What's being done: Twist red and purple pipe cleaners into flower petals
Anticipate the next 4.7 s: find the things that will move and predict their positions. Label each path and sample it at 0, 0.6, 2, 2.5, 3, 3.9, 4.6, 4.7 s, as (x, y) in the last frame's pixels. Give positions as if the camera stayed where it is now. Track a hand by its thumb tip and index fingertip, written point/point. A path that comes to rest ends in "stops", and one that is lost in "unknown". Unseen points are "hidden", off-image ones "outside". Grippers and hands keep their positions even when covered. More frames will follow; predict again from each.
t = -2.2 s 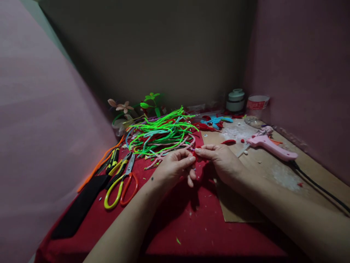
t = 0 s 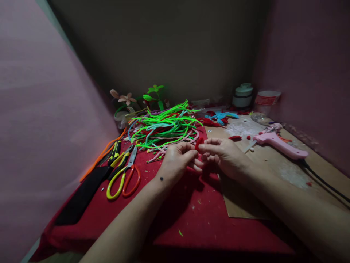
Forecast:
right hand: (201, 146)/(204, 147) (202, 144)/(204, 147) (202, 147)/(202, 144) (204, 144)/(203, 142) (202, 142)/(201, 146) (202, 151)/(204, 152) (202, 156)/(204, 158) (202, 157)/(204, 159)

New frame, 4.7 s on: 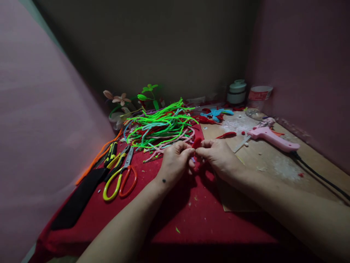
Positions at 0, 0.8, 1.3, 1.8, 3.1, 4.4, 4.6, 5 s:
red pipe cleaner petal: (196, 144) (195, 145) (196, 147) (195, 146) (196, 142) (198, 138) (200, 138) (202, 137)
left hand: (196, 149)/(193, 153) (198, 152)/(194, 158) (198, 152)/(195, 159) (197, 151)/(194, 155) (197, 149)/(194, 152) (201, 154)/(198, 159) (202, 152)/(197, 159) (203, 153)/(201, 159)
right hand: (197, 154)/(199, 156) (196, 138)/(196, 147) (197, 139)/(196, 143) (196, 138)/(198, 150) (192, 146)/(195, 152) (194, 143)/(195, 148) (194, 143)/(195, 148) (195, 142)/(198, 148)

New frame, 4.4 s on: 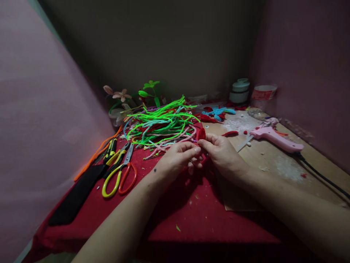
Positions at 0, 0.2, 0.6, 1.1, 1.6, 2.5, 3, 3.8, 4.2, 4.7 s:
red pipe cleaner petal: (201, 136) (202, 136) (204, 135) (207, 136) (209, 134) (209, 135) (201, 133) (193, 139) (188, 138) (186, 136)
left hand: (204, 152)/(200, 157) (204, 151)/(199, 157) (205, 151)/(202, 158) (204, 154)/(203, 158) (208, 153)/(203, 155) (208, 157)/(203, 164) (196, 142)/(191, 156) (194, 141)/(195, 143) (194, 141)/(195, 147) (194, 141)/(192, 150)
right hand: (196, 141)/(196, 146) (196, 141)/(197, 146) (197, 140)/(200, 146) (200, 140)/(205, 146) (204, 137)/(208, 141) (202, 138)/(207, 142) (198, 138)/(199, 144) (190, 149)/(196, 157) (192, 148)/(196, 156) (193, 153)/(191, 157)

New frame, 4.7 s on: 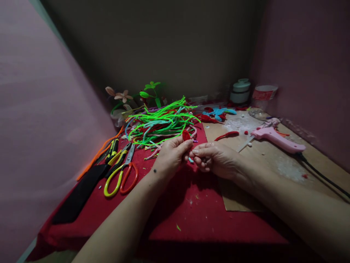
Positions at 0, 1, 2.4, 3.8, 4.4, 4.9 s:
red pipe cleaner petal: (186, 137) (185, 136) (192, 143) (191, 150) (192, 145) (192, 148)
left hand: (195, 141)/(192, 150) (193, 141)/(188, 151) (197, 144)/(196, 148) (193, 143)/(193, 150) (199, 149)/(194, 155) (193, 141)/(193, 144)
right hand: (193, 153)/(192, 157) (191, 157)/(192, 163) (193, 153)/(198, 160) (190, 158)/(197, 165) (194, 158)/(201, 163) (192, 158)/(202, 164)

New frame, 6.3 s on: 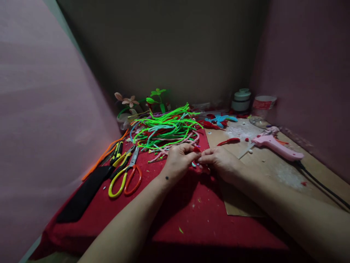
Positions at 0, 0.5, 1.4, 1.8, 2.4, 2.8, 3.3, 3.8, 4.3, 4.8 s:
red pipe cleaner petal: (196, 150) (204, 141) (197, 146) (195, 141) (223, 133) (231, 136) stops
long red pipe cleaner: hidden hidden hidden hidden hidden hidden hidden hidden (176, 117) (152, 96)
left hand: (202, 153)/(198, 157) (204, 154)/(202, 158) (199, 150)/(199, 152) (195, 144)/(194, 147) (218, 132)/(220, 130) (219, 130)/(221, 131) (172, 131)/(174, 136) (149, 124)/(153, 123) (174, 116)/(178, 116) (148, 74)/(150, 74)
right hand: (198, 162)/(201, 165) (199, 148)/(198, 149) (197, 157)/(200, 161) (195, 155)/(195, 159) (188, 180)/(183, 183) (189, 179)/(182, 183) (188, 182)/(183, 186) (176, 202)/(170, 208) (178, 197)/(178, 201) (179, 196)/(177, 200)

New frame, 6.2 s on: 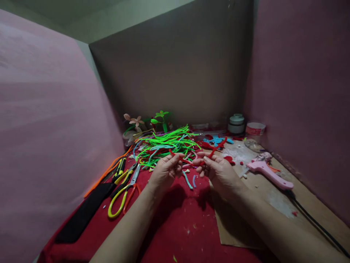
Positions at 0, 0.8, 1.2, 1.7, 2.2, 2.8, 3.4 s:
left hand: (180, 157)/(183, 157) (189, 169)/(191, 168) (188, 169)/(190, 166) (174, 157)/(177, 155) (167, 154)/(168, 153) (165, 154)/(164, 152) (178, 161)/(177, 153)
right hand: (202, 158)/(200, 156) (199, 167)/(200, 160) (205, 158)/(202, 158) (204, 160)/(203, 160) stops

